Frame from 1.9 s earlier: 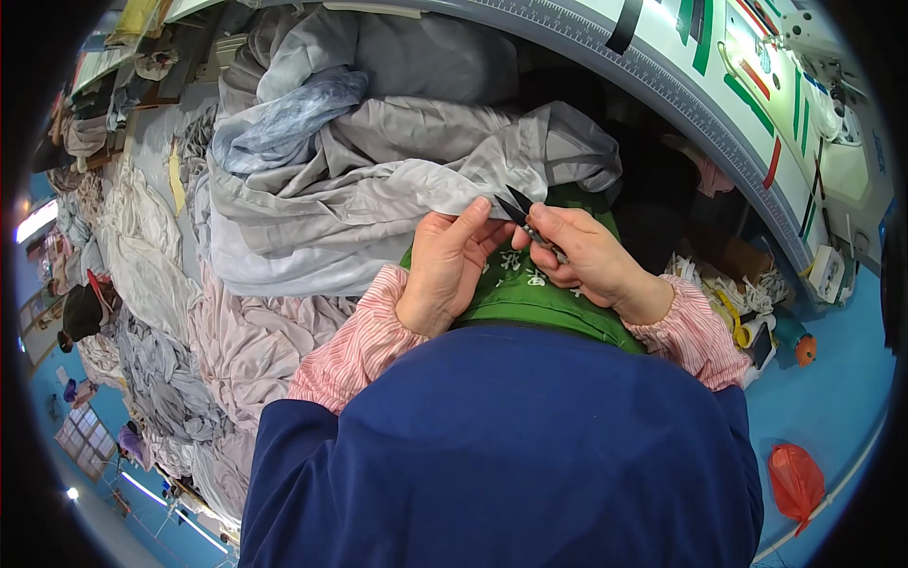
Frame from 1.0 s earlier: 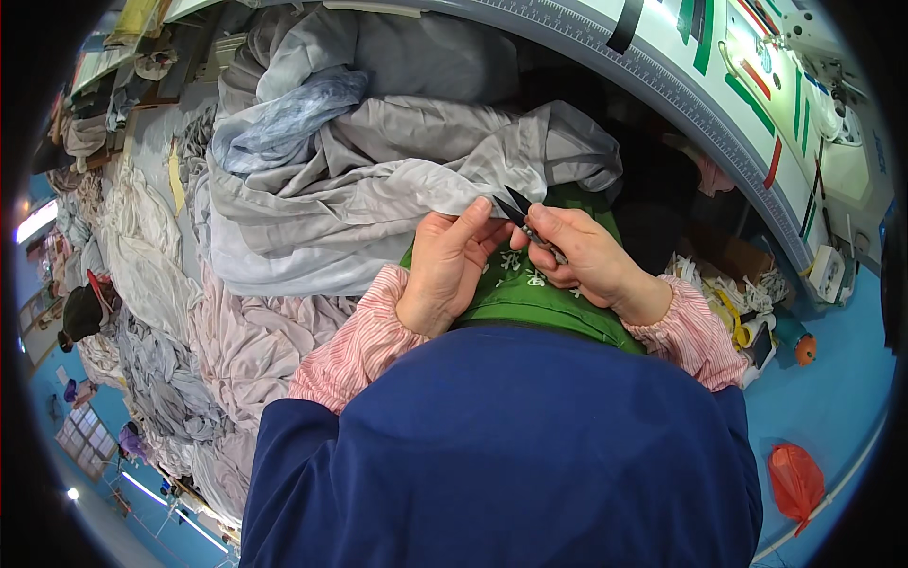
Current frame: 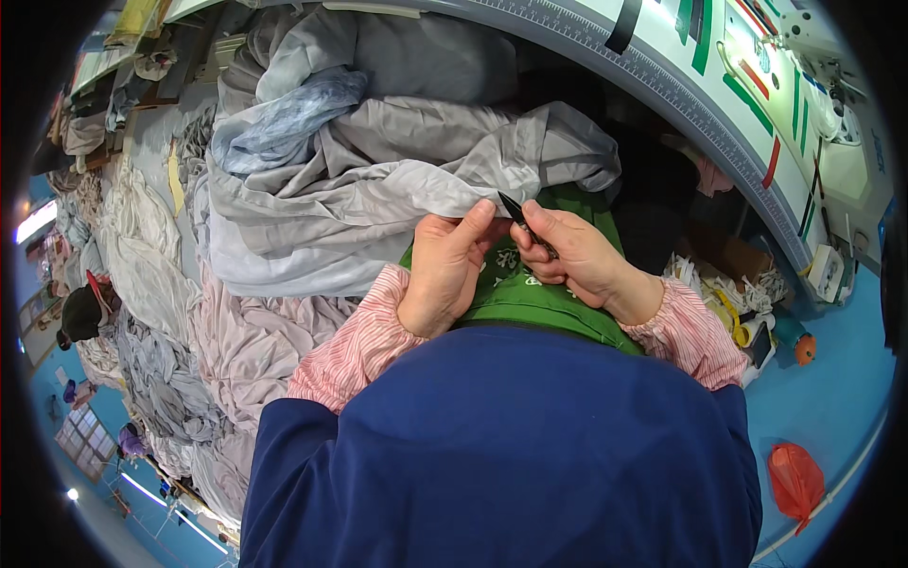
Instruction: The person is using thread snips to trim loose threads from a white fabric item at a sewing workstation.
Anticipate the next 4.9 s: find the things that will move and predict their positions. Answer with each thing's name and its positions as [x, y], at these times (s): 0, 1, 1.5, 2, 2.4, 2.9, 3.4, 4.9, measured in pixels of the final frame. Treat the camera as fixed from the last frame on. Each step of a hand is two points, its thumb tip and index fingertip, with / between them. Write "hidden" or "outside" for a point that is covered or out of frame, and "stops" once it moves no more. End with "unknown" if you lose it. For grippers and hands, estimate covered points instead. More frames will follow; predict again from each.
black thread snips: [526, 224] [523, 222] [525, 221] [535, 213] [526, 201] [539, 171] [530, 187] hidden
left hand: [484, 201]/[497, 203] [483, 204]/[501, 199] [482, 207]/[500, 202] [488, 208]/[503, 201] [490, 210]/[503, 196] [476, 206]/[489, 202] [376, 201]/[392, 186] [450, 204]/[463, 200]
right hand: [530, 200]/[520, 248] [534, 193]/[518, 248] [534, 190]/[522, 251] [542, 188]/[539, 251] [513, 216]/[505, 190] [513, 189]/[517, 189] [518, 202]/[508, 185] unknown

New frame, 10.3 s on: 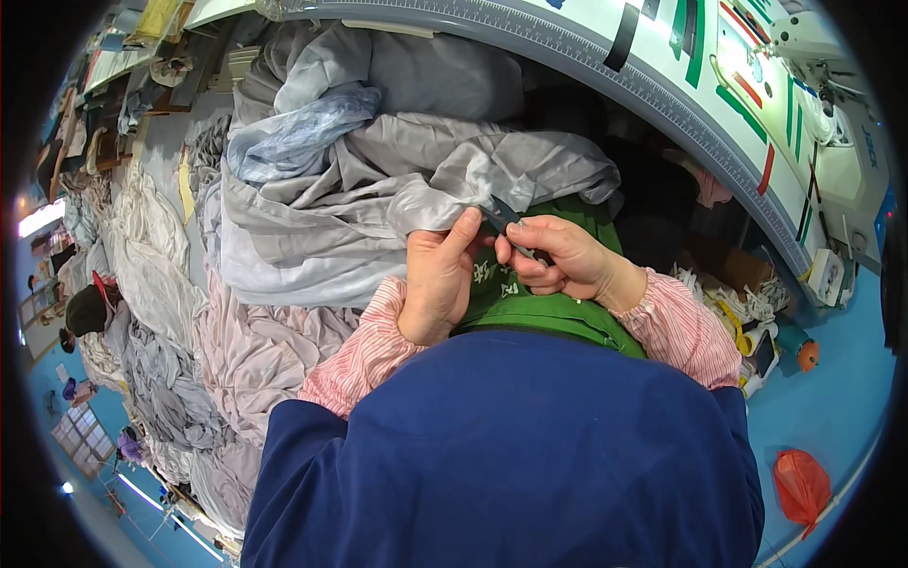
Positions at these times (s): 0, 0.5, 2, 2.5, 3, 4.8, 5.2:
black thread snips: [514, 229] [514, 229] [570, 238] [603, 213] [565, 228] [593, 191] [609, 203]
left hand: [470, 214]/[481, 211] [471, 212]/[481, 210] [527, 231]/[527, 208] [501, 200]/[508, 190] [499, 209]/[511, 204] [381, 165]/[402, 165] [438, 175]/[452, 177]

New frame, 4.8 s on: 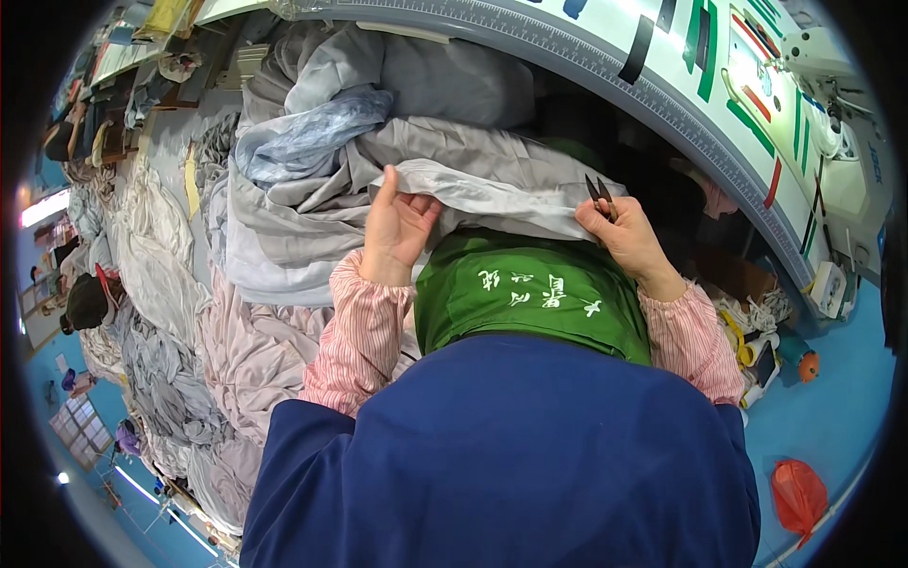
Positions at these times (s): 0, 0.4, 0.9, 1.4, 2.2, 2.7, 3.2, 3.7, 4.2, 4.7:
black thread snips: [603, 202] [618, 213] [589, 209] [582, 195] [625, 246] [634, 257] [639, 255] [614, 238] [521, 225] [525, 227]
left hand: [392, 169]/[413, 170] [449, 180]/[463, 183] [413, 176]/[439, 176] [392, 176]/[425, 173] [401, 182]/[423, 179] [397, 193]/[411, 191] [396, 190]/[413, 189] [411, 184]/[432, 184] [468, 199]/[464, 194] [477, 202]/[461, 198]
right hand: [578, 212]/[578, 224] [590, 230]/[592, 225] [589, 214]/[587, 193] [584, 200]/[580, 183] [625, 230]/[621, 218] [645, 242]/[636, 225] [643, 243]/[636, 229] [606, 237]/[605, 219] [517, 219]/[511, 251] [522, 223]/[515, 257]

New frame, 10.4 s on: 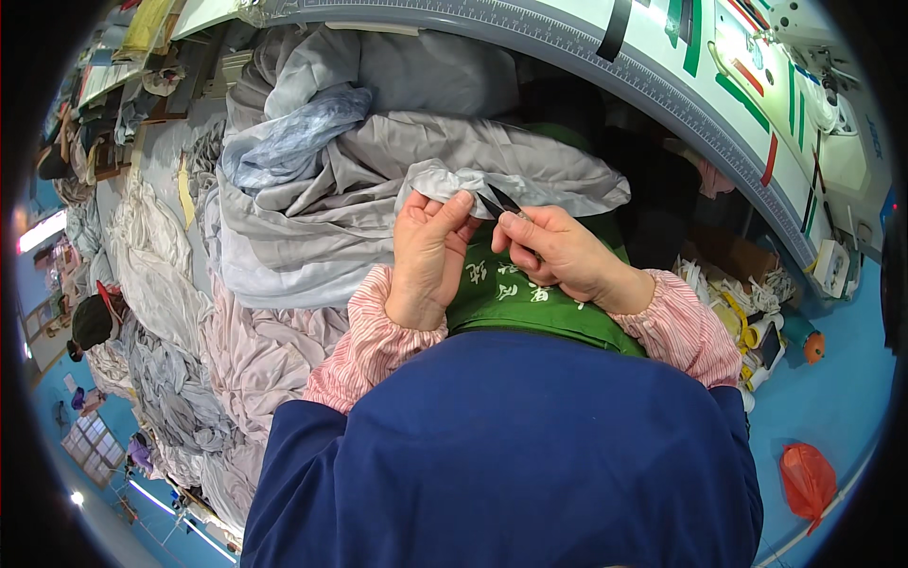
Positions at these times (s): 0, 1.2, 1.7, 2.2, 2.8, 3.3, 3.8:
left hand: [464, 195]/[450, 180] [461, 193]/[472, 192] stops
right hand: [506, 218]/[502, 250] [523, 187]/[508, 251] [522, 185]/[507, 249] [523, 184]/[508, 249] [523, 184]/[509, 247] [528, 177]/[516, 243] [524, 187]/[510, 249]

